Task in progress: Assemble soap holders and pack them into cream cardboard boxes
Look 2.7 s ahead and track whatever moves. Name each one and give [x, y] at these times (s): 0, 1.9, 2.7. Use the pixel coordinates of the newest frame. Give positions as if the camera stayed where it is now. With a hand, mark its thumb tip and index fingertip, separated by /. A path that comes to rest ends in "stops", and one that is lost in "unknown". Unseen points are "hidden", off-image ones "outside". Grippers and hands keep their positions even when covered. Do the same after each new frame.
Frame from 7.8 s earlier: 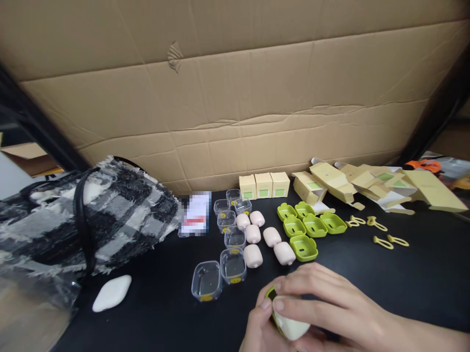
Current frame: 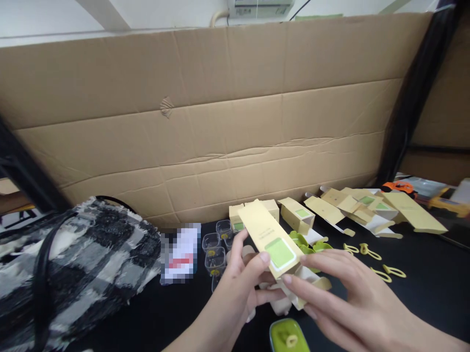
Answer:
green soap holder lid: [289, 338] outside outside
clear plastic container: [275, 342] hidden outside
cream cardboard box: [269, 240] outside outside
left hand: [271, 249]/[251, 225] outside outside
right hand: [320, 293]/[287, 285] outside outside

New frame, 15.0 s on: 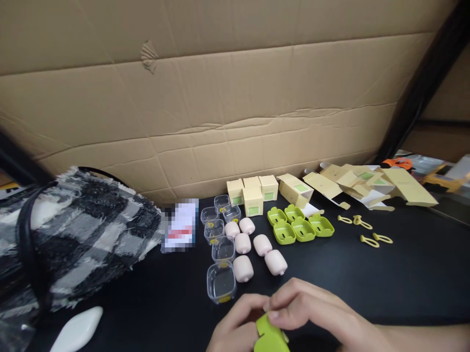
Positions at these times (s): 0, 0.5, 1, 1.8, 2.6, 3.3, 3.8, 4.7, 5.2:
green soap holder lid: [270, 336] [271, 326] [271, 316] [284, 320] [283, 327] [287, 324] [288, 339] [304, 348] [293, 336]
yellow hanging loop: hidden [282, 329] [299, 305] [284, 320] hidden hidden hidden hidden hidden
right hand: outside/[274, 333] [284, 343]/[283, 342] [297, 306]/[311, 305] [297, 325]/[287, 340] [296, 312]/[286, 335] [288, 319]/[287, 336] outside/[271, 311] outside/[286, 326] [285, 336]/[268, 293]

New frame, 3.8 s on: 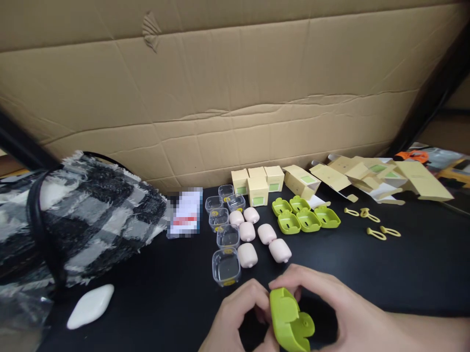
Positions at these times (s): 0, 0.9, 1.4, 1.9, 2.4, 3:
green soap holder lid: [291, 321] [307, 330] [296, 318] [286, 307] [277, 297] [277, 308]
pale pink rounded soap insert: [279, 250] [279, 250] [279, 250] [285, 250] [286, 296] [288, 306]
left hand: [276, 329]/[273, 332] [278, 329]/[275, 345] unknown
right hand: outside/[275, 295] outside/[290, 309] [289, 318]/[272, 278] [290, 256]/[279, 242] [299, 318]/[280, 302] [292, 325]/[269, 296]

